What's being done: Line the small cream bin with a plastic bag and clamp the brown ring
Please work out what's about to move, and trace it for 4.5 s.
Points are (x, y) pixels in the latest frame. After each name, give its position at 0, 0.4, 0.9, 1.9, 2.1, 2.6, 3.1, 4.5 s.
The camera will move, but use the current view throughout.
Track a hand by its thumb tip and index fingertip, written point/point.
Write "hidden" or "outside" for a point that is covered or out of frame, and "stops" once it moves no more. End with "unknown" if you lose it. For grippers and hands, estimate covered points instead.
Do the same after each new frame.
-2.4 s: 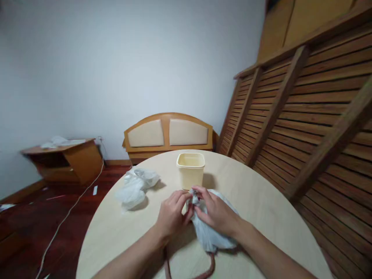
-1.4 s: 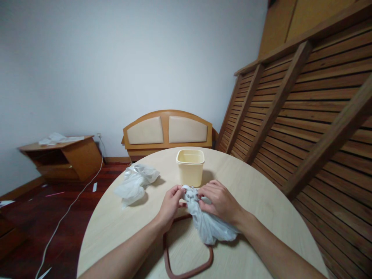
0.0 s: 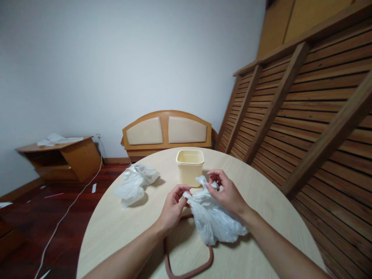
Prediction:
white plastic bag with paper scraps: (215, 217) (211, 215) (207, 220) (208, 226) (208, 226) (209, 226) (207, 221) (202, 218)
left hand: (193, 194)/(190, 193) (185, 188)/(182, 185) (194, 200)/(181, 174) (190, 194)/(182, 175) (189, 192)/(179, 173) (194, 195)/(180, 172) (180, 184)/(172, 173) (182, 183)/(181, 176)
right hand: (207, 185)/(208, 176) (200, 202)/(200, 198) (196, 200)/(194, 193) (197, 205)/(194, 203) (194, 209)/(194, 200) (198, 194)/(197, 193) (211, 179)/(210, 174) (200, 186)/(194, 183)

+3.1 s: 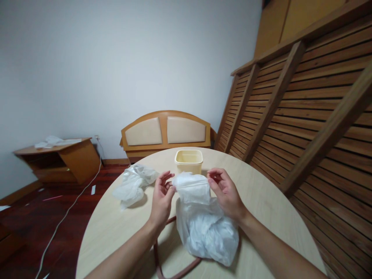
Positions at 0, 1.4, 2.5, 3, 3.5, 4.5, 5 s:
white plastic bag with paper scraps: (205, 220) (200, 217) (208, 208) (208, 208) (208, 208) (202, 202) (191, 114)
left hand: (177, 183)/(169, 173) (180, 183)/(179, 176) unknown
right hand: (208, 178)/(207, 174) (198, 185)/(192, 182) (267, 174)/(268, 184) (267, 168)/(266, 178) (268, 175)/(268, 184) (197, 192)/(196, 183) (193, 97)/(192, 92)

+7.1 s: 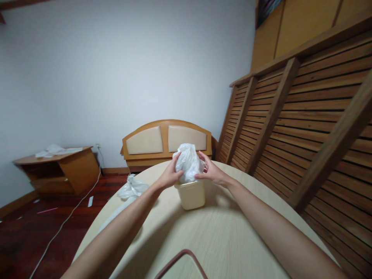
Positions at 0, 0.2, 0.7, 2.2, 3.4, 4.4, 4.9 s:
white plastic bag with paper scraps: (188, 163) (189, 163) (191, 165) (195, 170) (203, 173) (198, 255) (195, 224)
small cream bin: (191, 194) (191, 194) (193, 196) (195, 200) (199, 234) stops
left hand: (181, 173)/(182, 153) (181, 172)/(182, 153) (186, 169)/(183, 153) (194, 181)/(187, 158) (154, 176)/(154, 168) outside (156, 177)/(153, 173)
right hand: (194, 175)/(197, 151) (198, 159)/(196, 160) (199, 162)/(198, 155) (201, 178)/(196, 168) (243, 215)/(226, 182) outside (242, 178)/(243, 176)

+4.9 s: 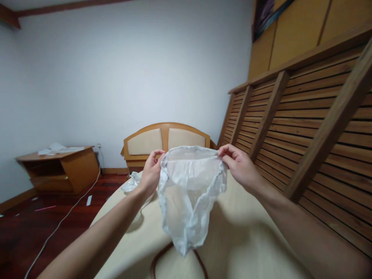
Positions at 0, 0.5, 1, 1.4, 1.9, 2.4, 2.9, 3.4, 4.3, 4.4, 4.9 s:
white plastic bag with paper scraps: (191, 194) (191, 168) (190, 182) (190, 200) (189, 202) (186, 182) (186, 181) (192, 193) (193, 184) (193, 186) (196, 185)
left hand: (168, 154)/(165, 155) (181, 156)/(181, 163) (176, 168)/(181, 167) (168, 217)/(168, 216) (183, 185)/(184, 174) (182, 158)/(181, 159) (174, 155)/(172, 161) (183, 168)/(182, 169) (187, 167)/(187, 161) (185, 164)/(184, 162) (184, 159)/(194, 153)
right hand: (217, 155)/(219, 155) (205, 158)/(202, 156) (197, 167)/(194, 169) (212, 214)/(212, 210) (208, 184)/(209, 186) (198, 158)/(204, 157) (205, 151)/(207, 154) (205, 166)/(209, 170) (194, 182)/(195, 184) (196, 186)/(198, 188) (196, 166)/(197, 149)

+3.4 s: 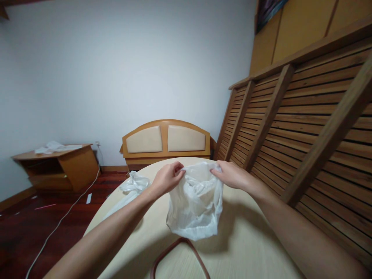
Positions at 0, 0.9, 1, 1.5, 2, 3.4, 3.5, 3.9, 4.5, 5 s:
white plastic bag with paper scraps: (195, 200) (197, 190) (197, 192) (200, 190) (200, 186) (205, 210) (206, 212) (208, 212) (208, 212) (206, 209)
left hand: (184, 171)/(183, 172) (189, 170)/(189, 163) (187, 166)/(185, 164) (185, 160)/(196, 154) (182, 165)/(184, 153) (196, 176)/(192, 168) (195, 180)/(194, 174) (196, 175)/(193, 180) (194, 176)/(191, 184) (190, 171)/(187, 173)
right hand: (210, 169)/(213, 172) (198, 188)/(199, 190) (200, 194)/(202, 196) (199, 169)/(199, 149) (212, 160)/(210, 157) (202, 164)/(200, 167) (204, 167)/(201, 166) (205, 166)/(205, 172) (206, 169)/(203, 177) (206, 165)/(207, 165)

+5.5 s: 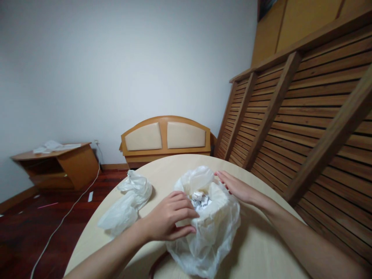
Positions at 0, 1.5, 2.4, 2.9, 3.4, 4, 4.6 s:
white plastic bag with paper scraps: (205, 220) (197, 216) (198, 223) (199, 219) (201, 222) (197, 224) (201, 205)
small cream bin: (203, 217) (198, 212) (195, 213) (198, 210) (200, 212) (198, 212) (198, 196)
left hand: (193, 230)/(199, 220) (180, 180)/(182, 180) (177, 189)/(187, 181) (187, 183)/(186, 196) (188, 187)/(191, 187) (191, 196)/(192, 179) (189, 249)/(194, 238)
right hand: (216, 173)/(211, 178) (205, 167)/(198, 167) (190, 206)/(190, 205) (200, 182)/(196, 173) (205, 181)/(201, 180) (210, 212)/(201, 201) (217, 246)/(207, 230)

